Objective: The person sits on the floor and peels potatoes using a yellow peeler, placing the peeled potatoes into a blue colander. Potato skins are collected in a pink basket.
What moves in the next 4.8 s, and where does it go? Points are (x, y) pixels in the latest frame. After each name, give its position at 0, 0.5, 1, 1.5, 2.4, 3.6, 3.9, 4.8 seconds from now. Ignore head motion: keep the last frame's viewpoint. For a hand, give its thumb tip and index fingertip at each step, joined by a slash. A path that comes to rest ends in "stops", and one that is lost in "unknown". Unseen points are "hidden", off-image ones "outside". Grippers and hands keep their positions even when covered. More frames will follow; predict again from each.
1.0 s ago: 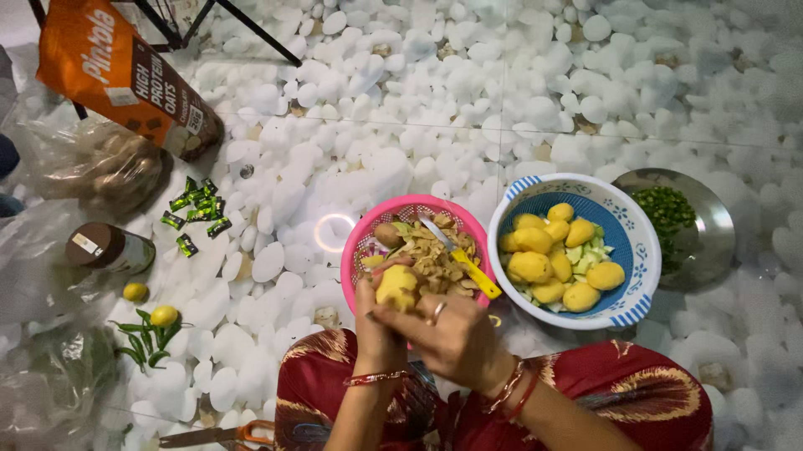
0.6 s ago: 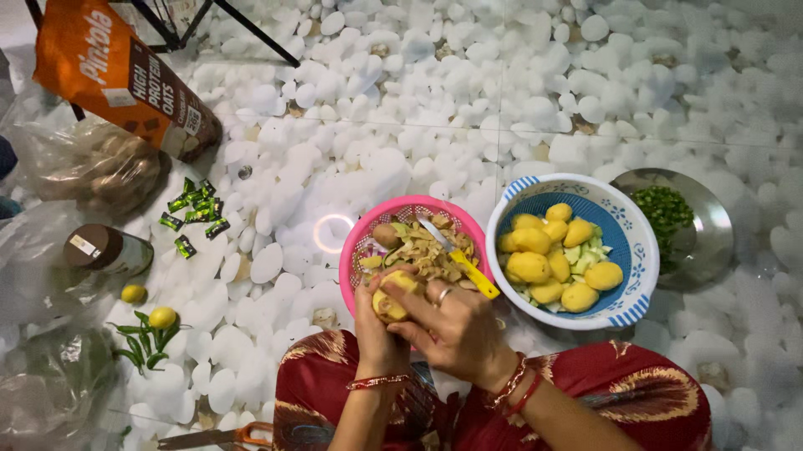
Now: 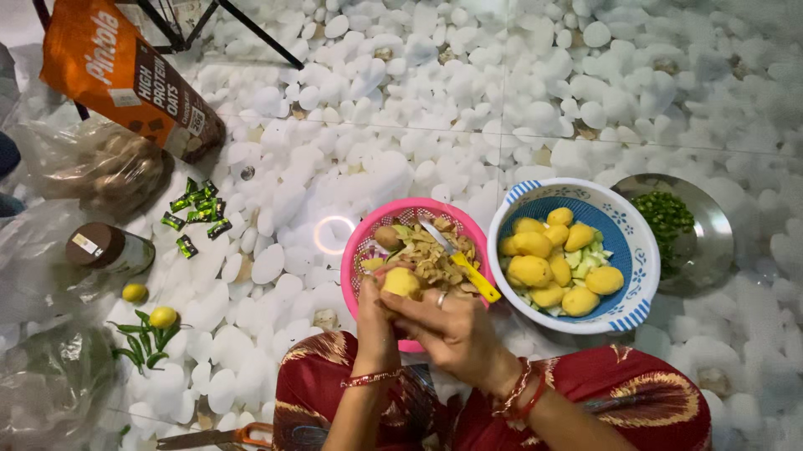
left hand: (368, 278)/(403, 267) (363, 268)/(400, 258) (371, 270)/(422, 266) (371, 273)/(410, 257) (382, 269)/(399, 274) (371, 272)/(404, 267) (384, 266)/(415, 280) (380, 267)/(416, 278)
right hand: (398, 326)/(385, 287) (406, 313)/(410, 250) (407, 323)/(394, 293) (398, 324)/(407, 262) (410, 312)/(390, 280) (404, 309)/(398, 266) (408, 300)/(412, 252) (410, 305)/(394, 271)

